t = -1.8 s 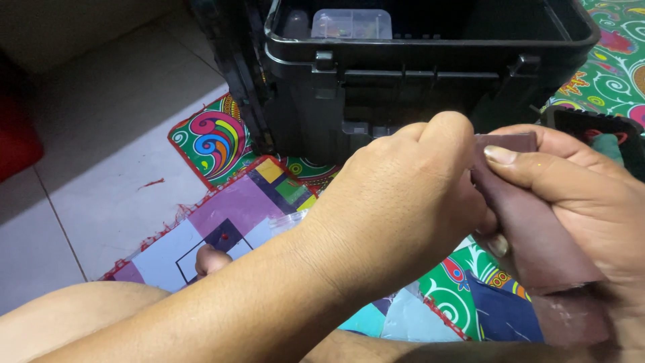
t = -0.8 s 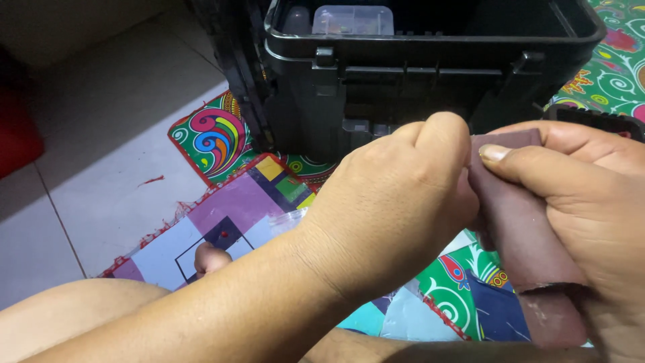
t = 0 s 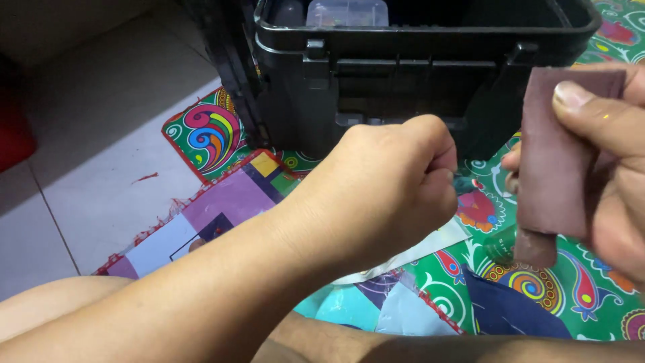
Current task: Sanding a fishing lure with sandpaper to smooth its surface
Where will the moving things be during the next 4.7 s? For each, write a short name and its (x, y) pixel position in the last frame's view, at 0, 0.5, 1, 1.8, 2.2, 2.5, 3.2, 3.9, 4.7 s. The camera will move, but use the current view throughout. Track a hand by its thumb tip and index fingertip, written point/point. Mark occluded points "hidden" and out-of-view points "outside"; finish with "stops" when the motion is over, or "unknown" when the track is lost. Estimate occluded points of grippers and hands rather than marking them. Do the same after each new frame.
folded maroon sandpaper: (552, 161) (543, 197) (556, 219) (548, 240) (594, 206) (576, 223) (564, 232) (581, 234) (584, 228)
teal fishing lure: (461, 184) (462, 179) (459, 187) (464, 204) (453, 155) (455, 122) (493, 136) (515, 140) (519, 141)
left hand: (435, 186)/(435, 187) (435, 179)/(434, 181) (433, 178)/(430, 189) (442, 194)/(438, 195) (420, 152)/(419, 156) (417, 116)/(418, 152) (451, 136)/(455, 159) (470, 133)/(505, 120) (478, 137)/(513, 133)
right hand: (576, 100)/(567, 85) (539, 163)/(499, 141) (520, 190)/(491, 182) (500, 200)/(476, 188) (561, 180)/(527, 141) (542, 147)/(500, 131) (533, 120)/(507, 122) (552, 120)/(518, 118) (557, 116)/(527, 108)

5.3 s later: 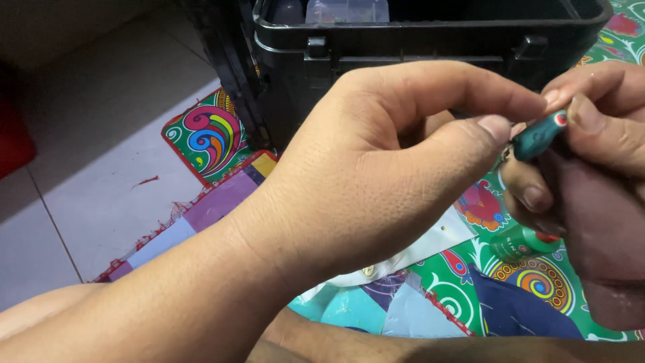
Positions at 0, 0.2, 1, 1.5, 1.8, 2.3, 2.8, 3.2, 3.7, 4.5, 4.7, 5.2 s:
folded maroon sandpaper: (603, 227) (602, 217) (594, 205) (580, 215) (568, 225) (554, 226) (511, 217) (506, 214) (506, 211) stops
teal fishing lure: (537, 136) (552, 129) (572, 91) (532, 103) (505, 119) (489, 125) (450, 120) (443, 121) (447, 115) (452, 119) (455, 120) (457, 121)
left hand: (491, 136)/(531, 128) (474, 115)/(519, 104) (496, 157)/(491, 144) (495, 151)/(483, 140) (490, 138)/(479, 131) (480, 145)/(473, 133) (444, 131)/(445, 127) (437, 131)/(438, 124) (440, 129)/(440, 112) (434, 140)/(442, 120) (434, 127)/(441, 121) (443, 127)/(437, 128)
right hand: (585, 104)/(557, 98) (608, 99)/(572, 89) (593, 75)/(566, 69) (592, 107)/(554, 79) (545, 131)/(527, 112) (527, 133)/(501, 131) (474, 126)/(455, 134) (471, 123)/(451, 136) (470, 122)/(452, 129) (481, 118)/(461, 127) (485, 111)/(460, 121) (484, 113)/(456, 118)

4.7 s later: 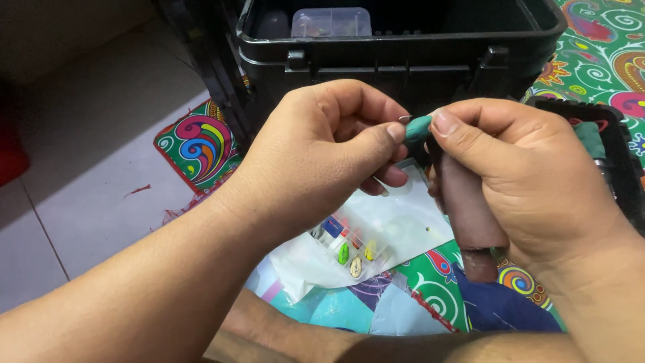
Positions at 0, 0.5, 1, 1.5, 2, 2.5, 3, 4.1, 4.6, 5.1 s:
folded maroon sandpaper: (468, 207) (469, 208) (492, 187) (478, 208) (494, 205) (490, 201) (478, 203) (513, 218) (498, 224) (501, 224)
teal fishing lure: (417, 129) (418, 131) (411, 119) (424, 120) (425, 125) (426, 130) (426, 140) (444, 132) (433, 151) (440, 147)
left hand: (395, 137)/(403, 131) (401, 137)/(398, 138) (391, 137)/(393, 139) (405, 139)/(409, 148) (406, 142)/(407, 151) (403, 129)/(418, 151) (403, 135)/(423, 165) (400, 123)/(435, 152) (418, 136)/(413, 151) (419, 144)/(425, 147)
right hand: (445, 121)/(425, 130) (443, 123)/(420, 128) (493, 127)/(467, 83) (468, 135)/(441, 147) (496, 124)/(470, 135) (495, 120)/(475, 126) (475, 125)/(463, 132) (485, 115)/(458, 111) (460, 142)/(452, 138) (466, 140)/(453, 130)

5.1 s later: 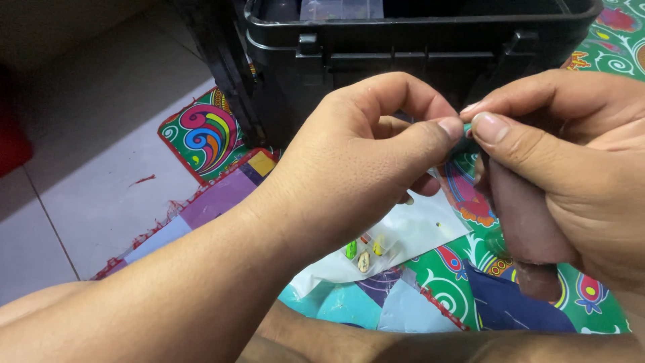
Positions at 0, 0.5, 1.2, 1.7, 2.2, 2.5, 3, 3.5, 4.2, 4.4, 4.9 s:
folded maroon sandpaper: (526, 220) (526, 218) (529, 217) (532, 215) (534, 213) (527, 221) (489, 228) (498, 210) (504, 219) (503, 218) (496, 217)
teal fishing lure: (464, 137) (463, 137) (472, 129) (475, 123) (473, 126) (461, 163) (424, 120) (439, 123) (451, 138) (446, 133) (437, 130)
left hand: (446, 132)/(450, 137) (445, 139)/(447, 137) (457, 134)/(450, 136) (457, 138)/(460, 107) (451, 127)/(450, 100) (451, 161)/(457, 169) (400, 106)/(422, 116) (421, 130)/(437, 112) (434, 154)/(436, 151) (427, 135)/(425, 124) (423, 145)/(422, 138)
right hand: (490, 130)/(476, 119) (488, 133)/(477, 121) (494, 125)/(480, 118) (499, 120)/(486, 113) (503, 119)/(489, 107) (489, 133)/(468, 119) (432, 161)/(446, 127) (461, 128)/(459, 119) (467, 140)/(453, 128) (462, 147)/(456, 125) (455, 151)/(448, 111)

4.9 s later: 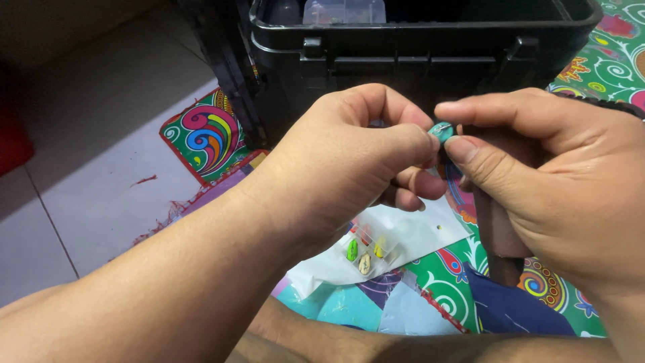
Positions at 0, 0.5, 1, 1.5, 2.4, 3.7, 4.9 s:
folded maroon sandpaper: (499, 220) (495, 221) (497, 221) (496, 225) (498, 231) hidden (453, 284)
teal fishing lure: (440, 132) (442, 136) (445, 134) (438, 138) (441, 143) (322, 224) hidden
clear lure case with blue latch: (365, 245) (365, 245) (365, 245) (365, 245) (365, 245) (352, 233) (371, 232)
left hand: (427, 148)/(425, 140) (427, 152)/(424, 146) (428, 132)/(421, 141) (418, 151)/(417, 134) (420, 147)/(416, 136) (320, 217)/(313, 226) (339, 225)/(335, 228)
right hand: (458, 154)/(451, 113) (458, 146)/(444, 125) (460, 149)/(442, 129) (461, 146)/(442, 142) (450, 157)/(441, 146) (385, 247)/(396, 218) (417, 212)/(408, 212)

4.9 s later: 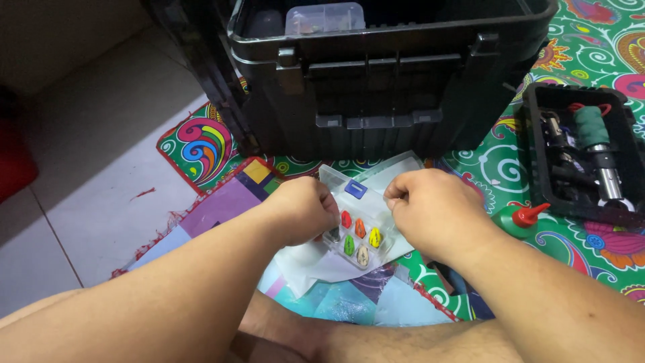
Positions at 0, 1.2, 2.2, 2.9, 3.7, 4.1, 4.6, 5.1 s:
left hand: (329, 223)/(326, 226) (333, 226)/(330, 224) (327, 226)/(328, 228) (331, 229)/(341, 223) (339, 226)/(342, 223) (332, 236)/(344, 231) (335, 233)/(344, 233) (336, 231)/(344, 234)

